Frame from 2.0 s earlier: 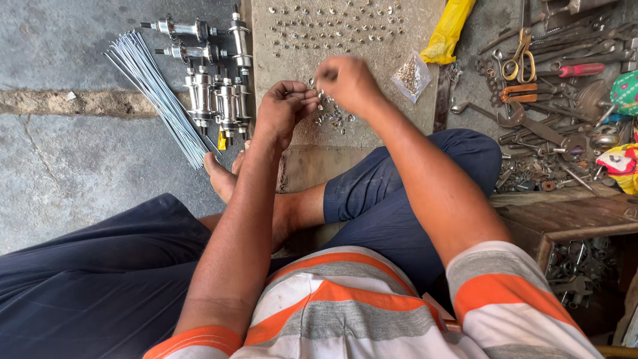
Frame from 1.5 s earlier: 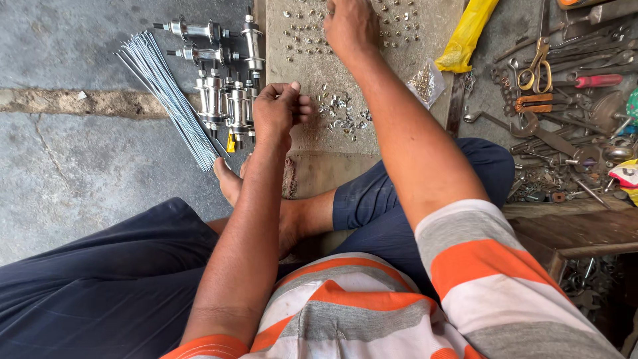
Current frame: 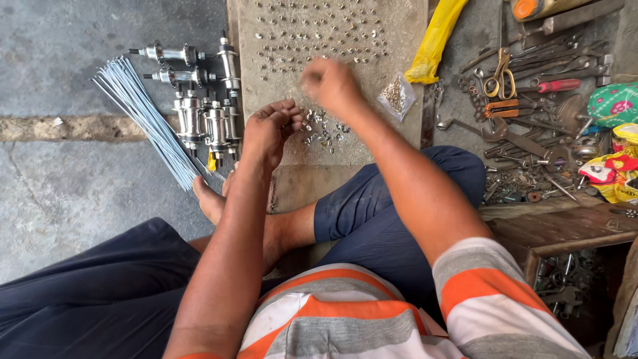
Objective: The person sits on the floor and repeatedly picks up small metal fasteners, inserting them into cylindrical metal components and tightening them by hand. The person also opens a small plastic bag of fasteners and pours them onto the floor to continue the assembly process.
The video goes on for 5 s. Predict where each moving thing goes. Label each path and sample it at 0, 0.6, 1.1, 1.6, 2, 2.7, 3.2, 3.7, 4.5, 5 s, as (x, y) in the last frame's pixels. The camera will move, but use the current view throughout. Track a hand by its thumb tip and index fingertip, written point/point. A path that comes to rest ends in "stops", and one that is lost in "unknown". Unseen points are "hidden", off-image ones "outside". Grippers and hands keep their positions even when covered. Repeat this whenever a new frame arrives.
left hand: (284, 108)/(292, 103) (272, 97)/(273, 97) (283, 101)/(282, 101) (287, 101)/(290, 105) (283, 111)/(291, 103) (268, 99)/(266, 104) (284, 110)/(284, 106) (287, 108)/(285, 104) (268, 106)/(272, 98) (254, 100)/(258, 93)
right hand: (309, 80)/(308, 76) (322, 76)/(322, 71) (302, 108)/(306, 102) (293, 101)/(293, 99) (333, 42)/(333, 42) (314, 75)/(313, 70) (298, 107)/(297, 102) (297, 106)/(296, 103) unknown

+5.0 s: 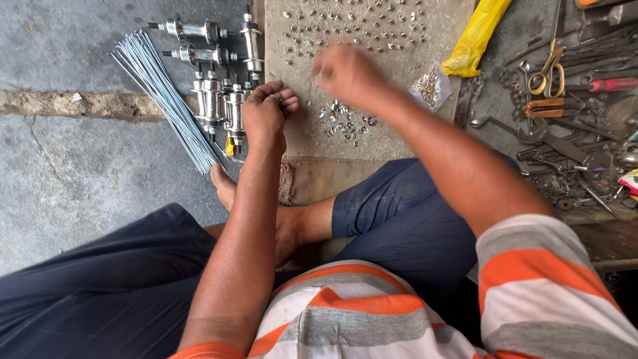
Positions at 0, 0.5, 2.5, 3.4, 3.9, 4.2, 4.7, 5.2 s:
left hand: (274, 87)/(279, 80) (292, 92)/(296, 88) (293, 91)/(295, 89) (313, 104)/(310, 96) (292, 98)/(290, 92) (293, 100)/(291, 93) (293, 99)/(291, 93) (306, 99)/(301, 92)
right hand: (326, 79)/(324, 74) (315, 96)/(315, 91) (345, 12)/(353, 13) (325, 102)/(324, 95) (331, 90)/(328, 82) (323, 93)/(325, 88) (325, 94)/(324, 86) (316, 95)/(316, 92)

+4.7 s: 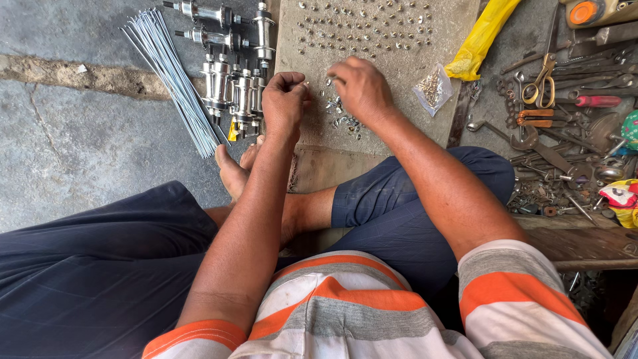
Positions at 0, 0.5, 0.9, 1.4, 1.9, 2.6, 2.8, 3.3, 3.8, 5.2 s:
small clear plastic bag of brass fasteners: (433, 90) (433, 90) (433, 90) hidden hidden (425, 89) (424, 86) (364, 122) (370, 121) (401, 127)
left hand: (303, 85)/(302, 79) (317, 86)/(313, 78) (320, 88)/(315, 80) (298, 89)/(300, 81) (314, 91)/(313, 83) (301, 78)/(304, 77) (306, 75)/(309, 74) (362, 118)/(358, 101) (348, 119)/(342, 98) (355, 114)/(352, 101)
right hand: (335, 82)/(335, 75) (328, 82)/(328, 79) (326, 88)/(327, 82) (362, 14)/(365, 11) (360, 20)/(368, 12) (437, 90)/(450, 92) (432, 84)/(435, 85) (369, 107)/(369, 110) (355, 94)/(344, 103) (369, 86)/(363, 92)

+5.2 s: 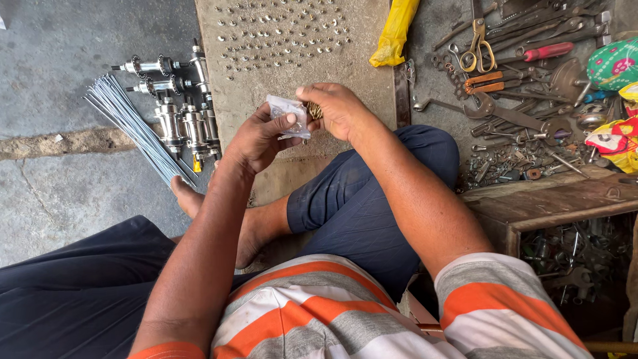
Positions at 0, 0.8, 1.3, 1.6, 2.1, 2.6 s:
small clear plastic bag of brass fasteners: (288, 117) (384, 109) (316, 100) stops
long yellow plastic packet: (397, 29) (397, 29) (397, 29) (397, 29) outside outside
handful of brass spoke nipples: (314, 110) (381, 62) hidden hidden hidden hidden
left hand: (292, 118)/(291, 106) (341, 104)/(336, 104) (258, 100)/(273, 102) (259, 96)/(273, 97) (270, 110)/(277, 116) (301, 123)/(308, 120)
right hand: (302, 89)/(300, 96) (366, 67)/(364, 61) (264, 119)/(260, 114) (260, 119)/(251, 103) (380, 42)/(412, 6) (451, 39)/(475, 39)

